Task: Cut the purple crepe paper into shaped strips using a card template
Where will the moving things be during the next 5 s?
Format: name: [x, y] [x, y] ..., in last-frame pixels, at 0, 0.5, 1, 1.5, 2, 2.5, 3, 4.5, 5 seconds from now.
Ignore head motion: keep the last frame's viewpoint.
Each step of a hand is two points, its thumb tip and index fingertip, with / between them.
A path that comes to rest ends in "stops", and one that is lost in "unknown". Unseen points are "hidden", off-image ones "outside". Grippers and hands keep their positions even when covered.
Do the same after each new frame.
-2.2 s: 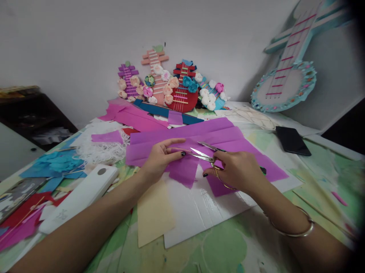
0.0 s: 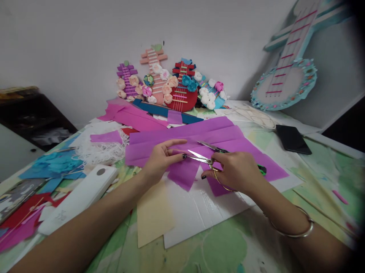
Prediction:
gold-handled scissors: [209, 162] [209, 162] [209, 162] [211, 160] [208, 166] [223, 153] [216, 164] [220, 159] [207, 169]
small purple crepe paper piece: [184, 171] [186, 174] [186, 174] [186, 174] [184, 160] [190, 153] [198, 199] [181, 162] [182, 158]
left hand: [189, 155]/[187, 141] [191, 159]/[189, 144] [191, 158]/[189, 144] [191, 158]/[189, 143] [180, 145]/[178, 138] [178, 149]/[177, 139] [207, 197]/[206, 186] [184, 145]/[183, 141] [178, 140]/[175, 136]
right hand: [202, 172]/[215, 164] [203, 171]/[215, 164] [204, 171]/[214, 164] [205, 168]/[216, 164] [196, 163]/[198, 169] [206, 158]/[219, 158] [203, 180]/[213, 169] [206, 156]/[211, 166] [196, 171]/[203, 184]

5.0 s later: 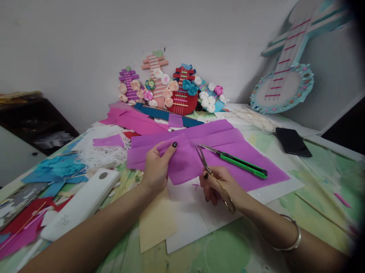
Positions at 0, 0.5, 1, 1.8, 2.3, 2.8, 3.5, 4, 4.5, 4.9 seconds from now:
right hand: [198, 174]/[205, 188] [203, 173]/[201, 197] [202, 174]/[203, 199] [201, 175]/[204, 199] [202, 173]/[208, 204] [202, 174]/[207, 203] [202, 174]/[209, 205] [205, 173]/[207, 204] [204, 174]/[206, 202] [203, 176]/[205, 201]

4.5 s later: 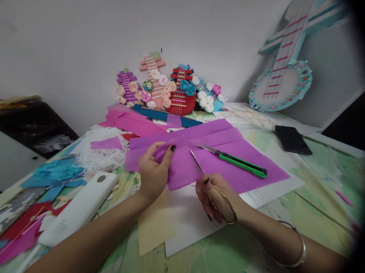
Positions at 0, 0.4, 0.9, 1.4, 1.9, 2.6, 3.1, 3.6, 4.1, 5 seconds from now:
gold-handled scissors: [206, 180] [205, 179] [208, 172] [204, 177] [208, 181] [207, 182] [207, 182] [207, 182] [205, 184] [215, 165]
small purple crepe paper piece: [184, 165] [184, 166] [183, 166] [181, 166] [189, 174] [188, 173] [188, 173] [188, 174] [187, 175] [190, 172]
left hand: [173, 146]/[172, 145] [174, 146]/[173, 145] [174, 145]/[173, 143] [181, 146]/[182, 147] [185, 150]/[183, 148] [183, 151]/[183, 151] [183, 152]/[183, 149] [183, 151]/[183, 149] [183, 151]/[183, 149] [186, 153]/[186, 151]
right hand: [201, 175]/[204, 204] [200, 177]/[203, 203] [198, 170]/[207, 195] [192, 183]/[199, 196] [196, 194]/[199, 196] [192, 194]/[199, 195] [188, 191]/[198, 197] [188, 192]/[196, 198] [191, 193]/[197, 199] [200, 165]/[203, 175]

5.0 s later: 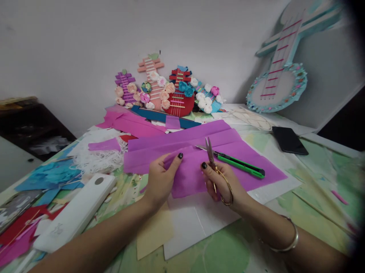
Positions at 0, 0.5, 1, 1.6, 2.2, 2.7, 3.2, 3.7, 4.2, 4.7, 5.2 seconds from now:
gold-handled scissors: [213, 166] [209, 178] [208, 179] [205, 180] [205, 180] [204, 180] [211, 170] [213, 170] [211, 174] [210, 169] [218, 164]
small purple crepe paper piece: [189, 174] [192, 199] [185, 186] [183, 186] [184, 186] [184, 185] [185, 181] [186, 182] [181, 182] [180, 185] [171, 121]
left hand: [184, 155]/[184, 152] [196, 178]/[196, 173] [192, 172]/[191, 170] [191, 170]/[191, 168] [192, 170]/[191, 168] [191, 170]/[191, 168] [189, 165]/[187, 166] [190, 167]/[189, 161] [190, 177]/[188, 172] [191, 178]/[189, 170] [177, 118]/[176, 117]
right hand: [198, 166]/[202, 176] [196, 191]/[200, 188] [196, 194]/[206, 194] [195, 192]/[211, 197] [194, 192]/[211, 199] [194, 191]/[210, 199] [199, 178]/[203, 184] [200, 180]/[202, 181] [194, 185]/[202, 188] [194, 180]/[197, 176] [198, 168]/[203, 172]

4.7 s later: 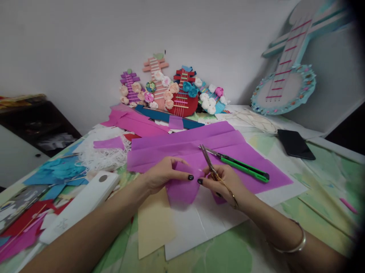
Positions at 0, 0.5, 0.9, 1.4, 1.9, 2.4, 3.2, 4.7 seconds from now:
gold-handled scissors: [214, 171] [218, 171] [214, 172] [220, 168] [287, 175] [306, 194] [323, 205] [323, 205]
small purple crepe paper piece: [183, 186] [174, 122] stops
green utility knife: [239, 165] [239, 165] [239, 165] [239, 165] [239, 165] [239, 165] [228, 153] [246, 167]
pale yellow card template: [156, 224] [156, 224] [156, 224] [156, 224] [156, 224] [156, 224] [157, 241] [160, 228]
left hand: [194, 180]/[192, 171] [181, 119]/[179, 117] unknown
right hand: [197, 181]/[200, 178] [201, 170]/[206, 174] [199, 174]/[204, 177] [208, 166]/[212, 166] [280, 177]/[279, 177] [299, 189]/[302, 193] [229, 157]/[229, 157] [233, 156]/[232, 160]

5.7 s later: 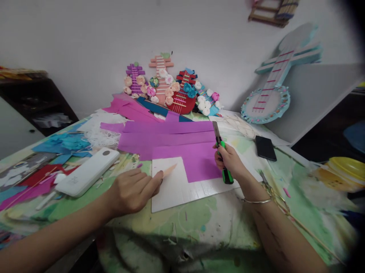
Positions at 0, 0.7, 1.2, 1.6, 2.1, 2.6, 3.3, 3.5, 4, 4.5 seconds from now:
green utility knife: [222, 157] [219, 160] [221, 169] [218, 162] [214, 167] stops
pale yellow card template: [168, 172] [196, 167] [201, 172] [204, 170] [203, 179] stops
left hand: [157, 182]/[167, 176] [193, 175]/[199, 172] [197, 179]/[200, 175] [201, 200]/[194, 181] [196, 195]/[192, 185] [202, 195]/[193, 186] [194, 195]/[191, 187] [185, 180]/[185, 184] [180, 172]/[189, 170] [180, 173]/[189, 171]
right hand: [215, 147]/[215, 147] [217, 161]/[214, 149] [205, 157]/[210, 157] [202, 156]/[206, 152] [201, 166]/[200, 159] [200, 167]/[199, 160] stops

